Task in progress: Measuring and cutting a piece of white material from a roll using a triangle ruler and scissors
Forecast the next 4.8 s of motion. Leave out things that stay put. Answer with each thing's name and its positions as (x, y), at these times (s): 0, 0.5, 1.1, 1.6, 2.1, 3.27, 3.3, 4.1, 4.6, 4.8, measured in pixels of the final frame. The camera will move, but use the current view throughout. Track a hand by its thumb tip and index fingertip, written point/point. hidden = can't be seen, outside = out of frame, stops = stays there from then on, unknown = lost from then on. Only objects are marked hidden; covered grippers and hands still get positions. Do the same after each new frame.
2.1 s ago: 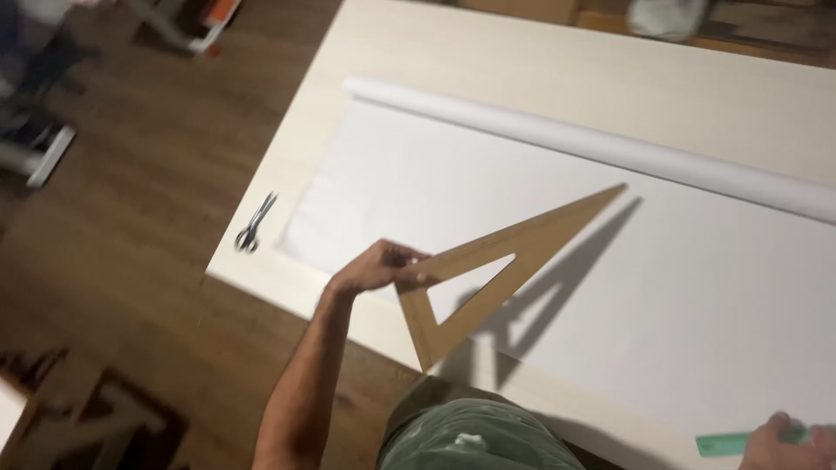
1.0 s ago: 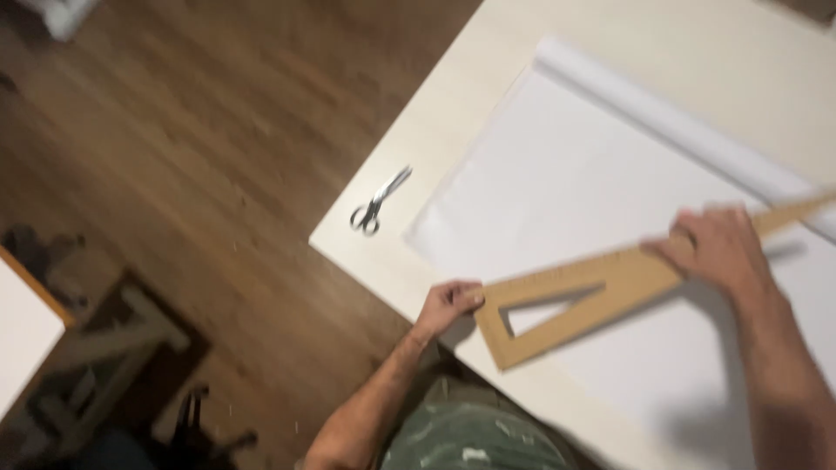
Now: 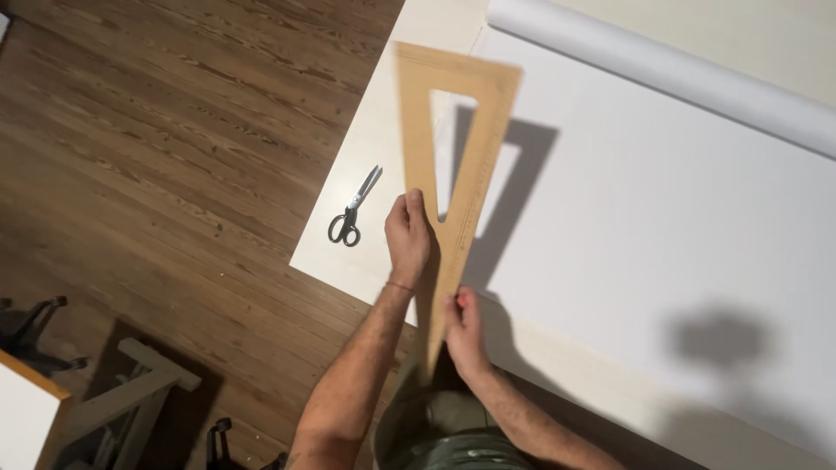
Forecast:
wooden triangle ruler: (441, 232) (466, 239) (463, 224) (462, 222) (456, 228) (454, 235) stops
pink tailor's chalk: (462, 300) (516, 232) (506, 221) (503, 218) (496, 226) (496, 232) (496, 232) (568, 172) (539, 140) (539, 138)
left hand: (410, 193)/(425, 207) (451, 208)/(446, 183) (453, 258)/(449, 204) (454, 275)/(456, 221) (448, 285)/(444, 225) (445, 291)/(449, 230) stops
right hand: (447, 296)/(452, 291) (475, 250)/(499, 222) (488, 231)/(489, 210) (485, 227)/(489, 204) (477, 235)/(480, 216) (470, 242)/(480, 226) (470, 242)/(480, 226) (568, 174)/(568, 160) (539, 140)/(536, 138) (538, 138)/(535, 137)

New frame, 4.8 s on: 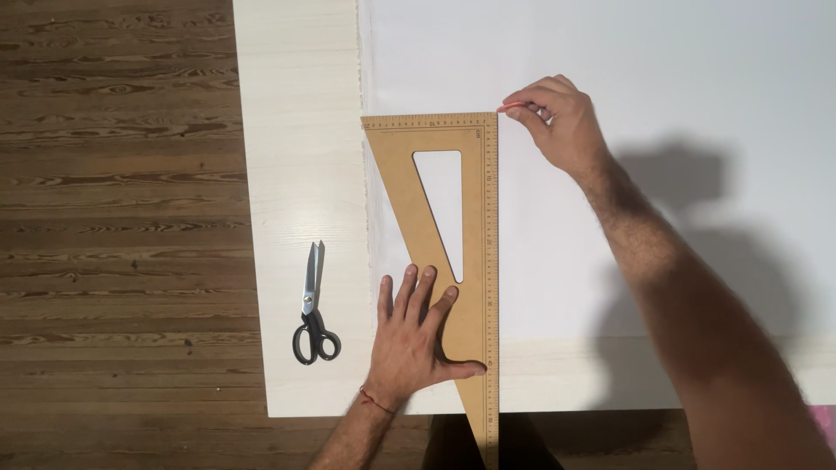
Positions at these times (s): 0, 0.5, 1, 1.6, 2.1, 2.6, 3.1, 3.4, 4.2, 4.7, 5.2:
wooden triangle ruler: (462, 289) (461, 290) (460, 292) (458, 292) (454, 302) (471, 299) (579, 290) (632, 283) (653, 287) stops
pink tailor's chalk: (511, 107) (510, 110) (520, 111) (541, 114) (693, 268) (760, 316) (764, 315) (764, 311) (762, 312) (763, 311) (771, 307)
left hand: (487, 373)/(455, 288) (486, 373)/(454, 287) (485, 376)/(453, 289) (483, 377)/(451, 289) (476, 377)/(444, 293) (499, 383)/(462, 293) (605, 372)/(570, 284) (664, 370)/(627, 278) (685, 380)/(649, 284) (686, 379)/(657, 281) (691, 380)/(656, 282)
right hand: (509, 108)/(505, 107) (509, 109)/(504, 108) (521, 110)/(515, 112) (537, 114)/(535, 114) (684, 262)/(674, 260) (763, 323)/(757, 314) (769, 322)/(759, 309) (758, 315)/(760, 311) (756, 315)/(758, 311) (756, 315)/(758, 311) (767, 311)/(768, 306)

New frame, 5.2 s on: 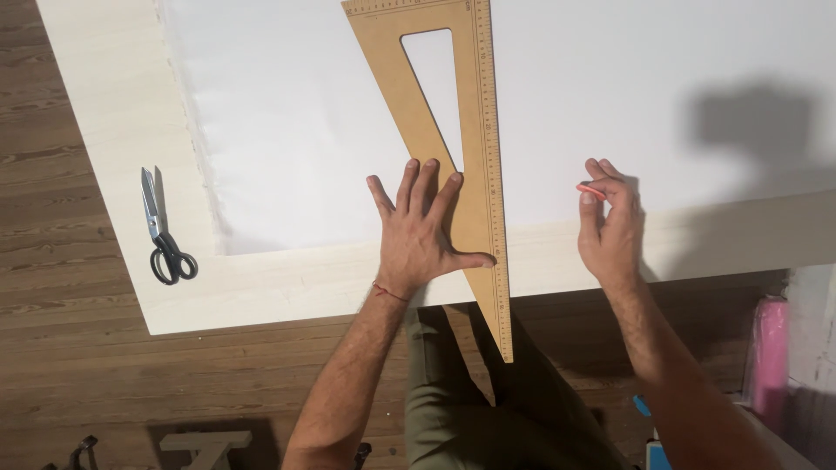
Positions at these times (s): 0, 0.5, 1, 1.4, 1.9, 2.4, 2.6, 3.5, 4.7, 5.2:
wooden triangle ruler: (462, 181) (463, 181) (463, 187) (459, 186) (460, 186) (459, 184) (462, 184) (491, 191) stops
pink tailor's chalk: (589, 191) (587, 193) (533, 11) outside outside outside outside (699, 169) (597, 197) outside
left hand: (498, 266)/(461, 175) (498, 265)/(462, 175) (495, 273)/(461, 182) (493, 266)/(459, 181) (494, 267)/(462, 180) (494, 270)/(463, 180) (496, 269)/(464, 178) (529, 272)/(498, 178) (531, 279)/(499, 187) (531, 279)/(493, 187)
right hand: (585, 195)/(588, 190) (581, 196)/(583, 194) (530, 13)/(529, 7) outside outside outside outside (700, 170)/(695, 171) (596, 198)/(599, 193) outside

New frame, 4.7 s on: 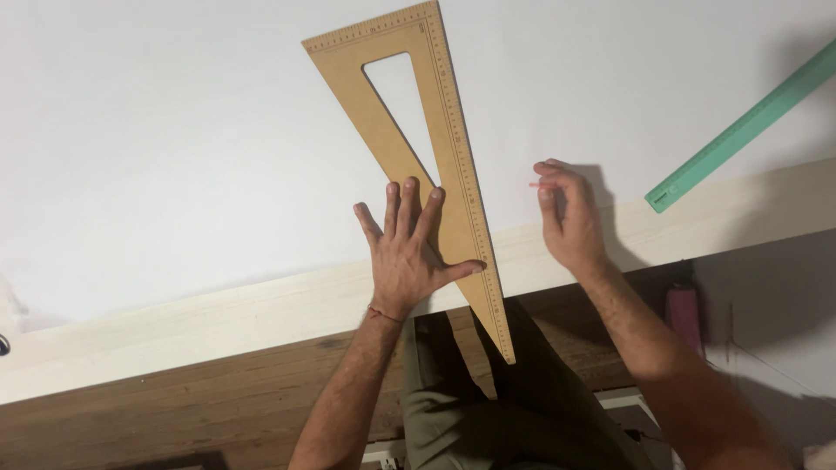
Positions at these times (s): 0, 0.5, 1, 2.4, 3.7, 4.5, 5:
wooden triangle ruler: (439, 196) (440, 197) (440, 194) (421, 203) (410, 199) stops
pink tailor's chalk: (539, 185) (452, 2) outside (743, 195) (501, 206) (502, 208) (513, 134)
green straight ruler: (755, 116) (755, 116) (755, 116) (795, 132) (597, 159) stops
left hand: (486, 271)/(442, 190) (483, 271)/(437, 191) (484, 269)/(438, 190) (459, 273)/(419, 197) (452, 265)/(414, 203) stops
right hand: (538, 187)/(541, 181) (461, 1)/outside outside (757, 198)/(754, 174) (500, 208)/(502, 203) (500, 209)/(503, 204) (511, 137)/(516, 133)

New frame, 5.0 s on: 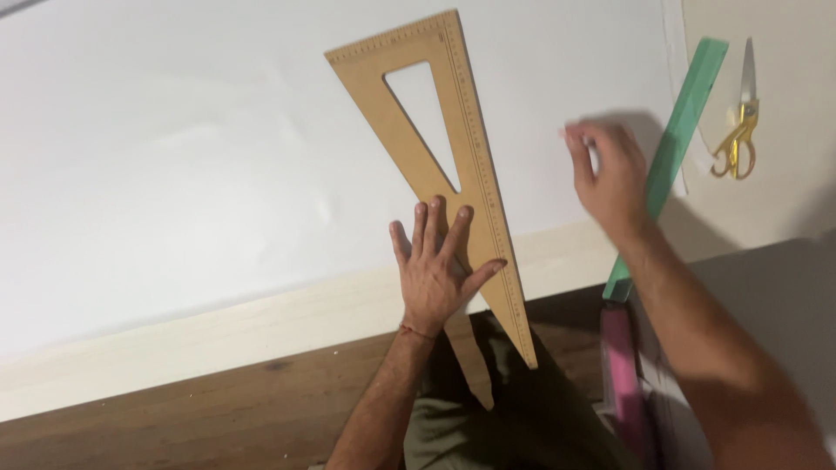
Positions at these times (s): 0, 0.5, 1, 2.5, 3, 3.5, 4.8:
wooden triangle ruler: (461, 201) (459, 203) (460, 204) (666, 191) (758, 134) (506, 124) (340, 125)
pink tailor's chalk: (567, 133) (463, 11) (464, 11) (807, 270) hidden hidden (459, 121)
left hand: (505, 268)/(469, 208) (501, 269)/(465, 211) (501, 267)/(465, 212) (733, 242)/(685, 184) (662, 192)/(610, 145) (471, 237)/(370, 214) (274, 240)/(224, 205)
right hand: (565, 136)/(570, 132) (471, 10)/(465, 9) (487, 9)/(468, 10) (794, 266)/(796, 261) unknown

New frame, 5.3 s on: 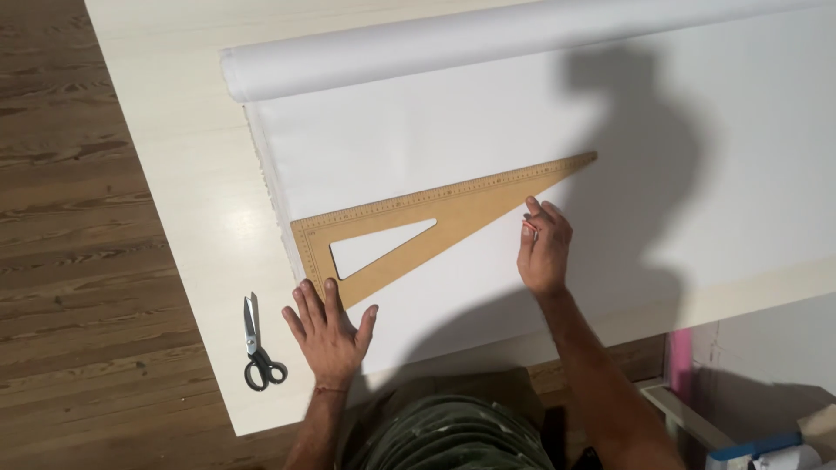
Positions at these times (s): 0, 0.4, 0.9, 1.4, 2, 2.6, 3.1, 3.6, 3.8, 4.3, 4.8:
left hand: (374, 309)/(326, 282) (376, 307)/(325, 276) (375, 303)/(320, 276) (374, 301)/(321, 272) (367, 304)/(308, 281) (359, 302)/(300, 289) (363, 329)/(300, 317) (361, 330)/(297, 314) (360, 330)/(316, 313) (365, 330)/(315, 311) (365, 327)/(325, 308)
right hand: (529, 228)/(529, 222) (528, 227)/(529, 224) (521, 224)/(522, 218) (525, 219)/(527, 218) (520, 223)/(521, 203) (526, 223)/(527, 208) (541, 226)/(543, 209) (533, 226)/(534, 207) (525, 228)/(524, 206) (532, 229)/(525, 215) (524, 220)/(530, 197)

